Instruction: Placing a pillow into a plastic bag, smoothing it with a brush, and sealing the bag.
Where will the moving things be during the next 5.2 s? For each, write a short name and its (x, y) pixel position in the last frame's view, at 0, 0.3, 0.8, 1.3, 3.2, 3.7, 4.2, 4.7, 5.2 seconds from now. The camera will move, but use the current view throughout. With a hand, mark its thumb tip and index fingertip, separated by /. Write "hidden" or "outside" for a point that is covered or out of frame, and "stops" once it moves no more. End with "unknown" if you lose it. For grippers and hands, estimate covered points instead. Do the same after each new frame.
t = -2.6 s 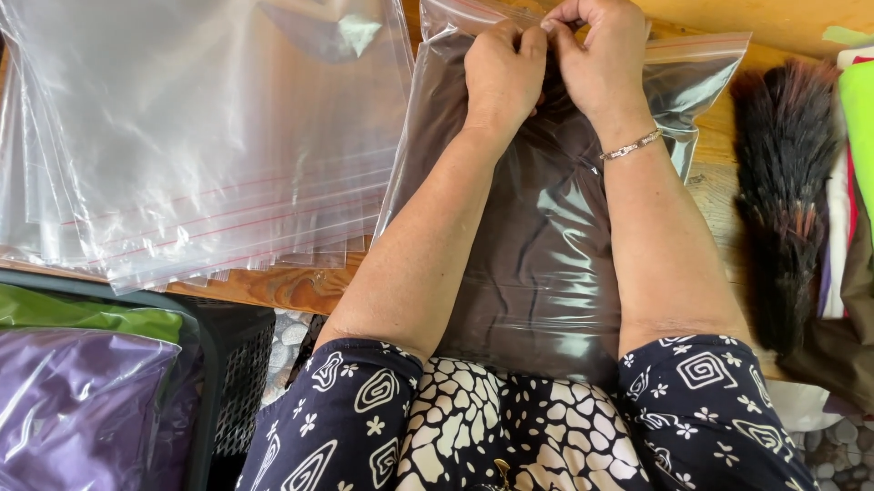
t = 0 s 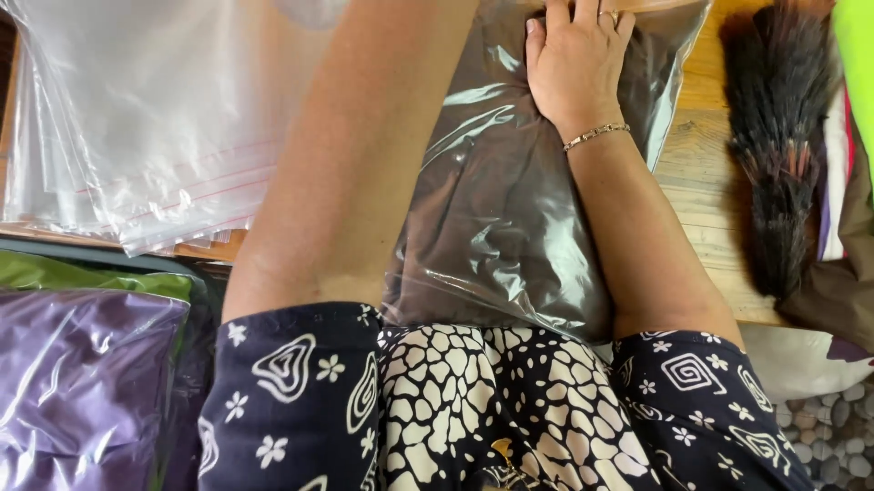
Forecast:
clear zip bag with brown fabric: (516, 157) (524, 162) (528, 152) (528, 151) hidden (514, 141) (526, 134) (537, 126) (529, 117)

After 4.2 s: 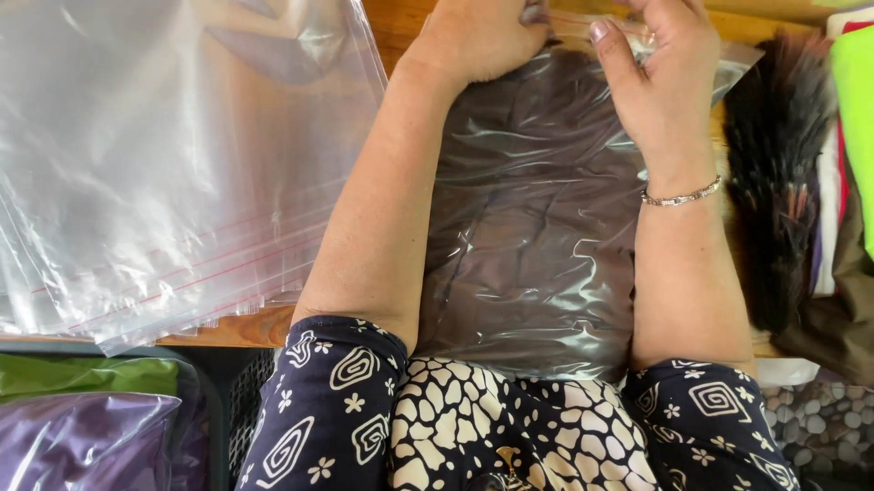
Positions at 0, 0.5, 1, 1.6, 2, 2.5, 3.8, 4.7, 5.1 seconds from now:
clear zip bag with brown fabric: (535, 198) (555, 207) (557, 221) (567, 241) (574, 258) (567, 254) (566, 253) (564, 241) (569, 245)
left hand: (545, 25)/(534, 31) (562, 16)/(540, 35) (568, 21)/(545, 37) (579, 61)/(571, 67) (600, 91)/(592, 97) (620, 106)/(597, 119) (588, 98)/(576, 114) (559, 56)/(571, 71) (566, 45)/(580, 64)
right hand: (593, 28)/(605, 7) (638, 35)/(640, 38) (689, 48)/(696, 51) (683, 80)/(693, 95) (684, 138)/(698, 70) (677, 108)/(677, 104) (647, 100)/(656, 115) (677, 95)/(714, 93) (689, 100)/(728, 76)

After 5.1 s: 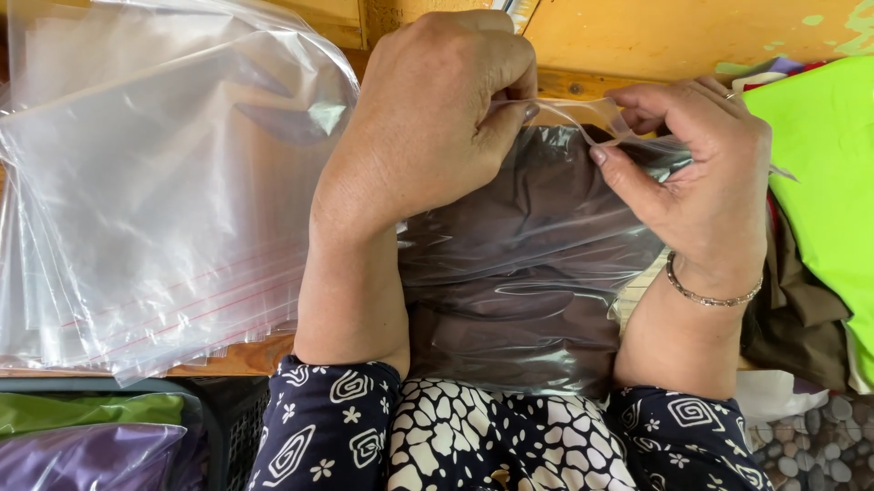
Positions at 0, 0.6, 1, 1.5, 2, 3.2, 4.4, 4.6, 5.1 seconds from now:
clear zip bag with brown fabric: (519, 248) (513, 250) (529, 258) (530, 258) (532, 258) (530, 250) (545, 254) stops
left hand: (492, 102)/(502, 114) (496, 117)/(503, 121) (531, 108)/(526, 103) (532, 133)/(541, 147) (549, 140)/(557, 147) (524, 115)/(526, 132) (575, 129)/(563, 151) (558, 131)/(552, 146) (570, 131)/(575, 139)
right hand: (594, 139)/(618, 121) (603, 131)/(618, 142) (599, 134)/(611, 154) (594, 127)/(612, 151) (609, 142)/(611, 127) (619, 129)/(630, 133) (690, 138)/(701, 139) stops

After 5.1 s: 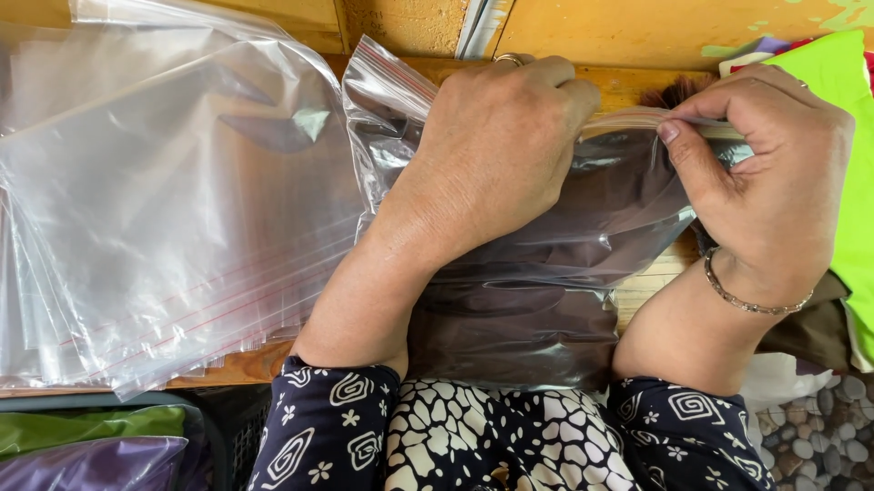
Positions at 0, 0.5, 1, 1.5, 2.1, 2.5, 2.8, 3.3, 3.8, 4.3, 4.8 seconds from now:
left hand: (545, 124)/(550, 131) (548, 131)/(547, 138) (522, 132)/(533, 139) (518, 130)/(530, 138) (511, 131)/(517, 138) (504, 130)/(509, 137) (510, 134)/(526, 137) (500, 120)/(494, 135) (497, 131)/(507, 142) (486, 136)/(496, 145) (467, 135)/(478, 146)
right hand: (668, 118)/(677, 122) (610, 129)/(616, 144) (595, 131)/(602, 119) (577, 117)/(590, 136) (570, 138)/(577, 130) (568, 122)/(578, 142) (575, 127)/(578, 127) (566, 113)/(568, 132) (570, 121)/(566, 139) (550, 143)/(551, 107) (561, 127)/(564, 140)

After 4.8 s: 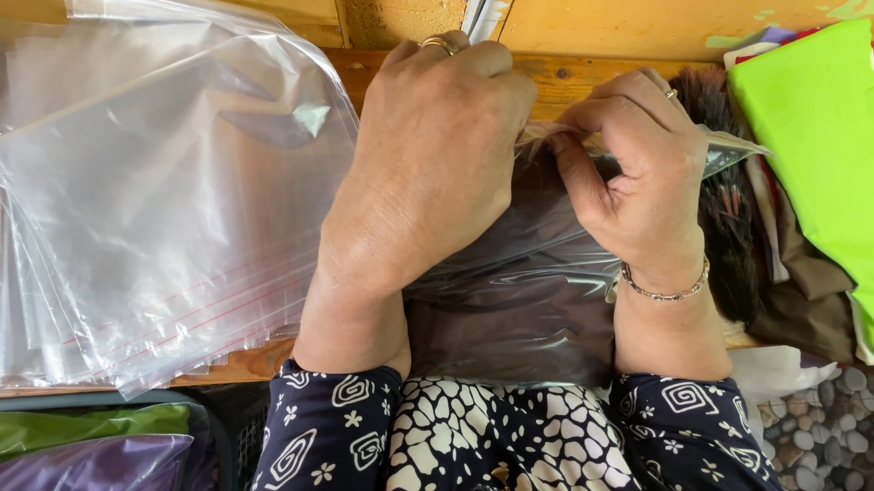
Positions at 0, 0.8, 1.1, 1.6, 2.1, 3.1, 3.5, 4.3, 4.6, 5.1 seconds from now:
clear zip bag with brown fabric: (519, 243) (519, 245) (517, 248) (515, 250) (517, 249) (516, 254) (519, 247) (520, 250) (514, 240) (510, 226)
left hand: (469, 131)/(480, 143) (473, 134)/(475, 148) (481, 140)/(499, 143) (484, 144)/(521, 125) (494, 148)/(520, 145) (515, 141)/(537, 132) (527, 120)/(531, 114) (518, 122)/(504, 130) (483, 95)/(478, 107) (462, 79)/(455, 83)
right hand: (565, 122)/(568, 136) (543, 122)/(554, 137) (545, 134)/(553, 125) (549, 138)/(551, 129) (553, 121)/(561, 146) (553, 133)/(562, 156) (558, 123)/(556, 133) (577, 147)/(604, 167) (599, 133)/(614, 149) (594, 114)/(614, 109)

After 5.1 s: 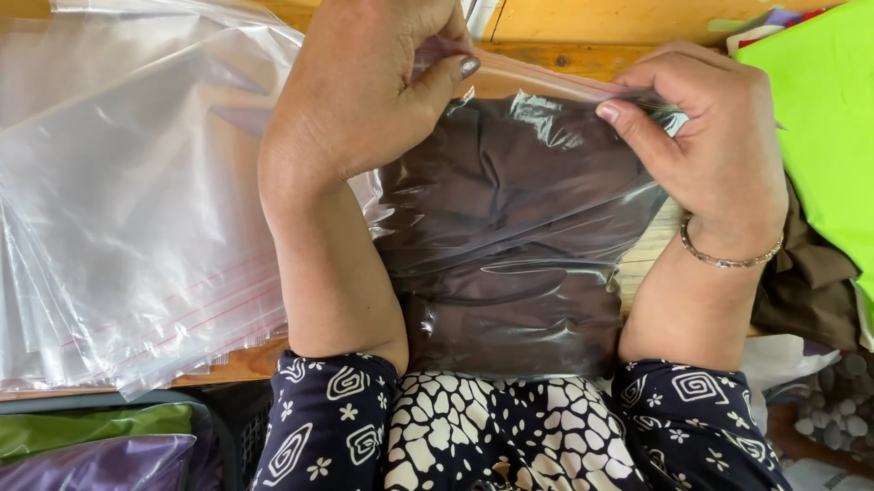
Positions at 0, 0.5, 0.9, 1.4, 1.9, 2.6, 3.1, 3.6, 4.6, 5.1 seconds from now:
clear zip bag with brown fabric: (511, 218) (525, 229) (528, 235) (529, 238) (531, 244) (523, 230) (527, 233) (541, 250) (520, 301) (496, 252)
left hand: (460, 67)/(452, 71) (536, 95)/(541, 97) (536, 106)/(518, 127) (557, 134)/(550, 131) (570, 137)/(568, 143) (498, 95)/(483, 114) (540, 108)/(504, 124) (596, 151)/(586, 152) (499, 173)/(452, 202) unknown
right hand: (596, 101)/(616, 95) (602, 109)/(608, 117) (605, 112)/(613, 118) (637, 139)/(654, 142) (599, 131)/(624, 144) (735, 100)/(754, 97) (811, 89)/(820, 89) (598, 173)/(629, 145) (660, 151)/(673, 158) (676, 105)/(679, 105)

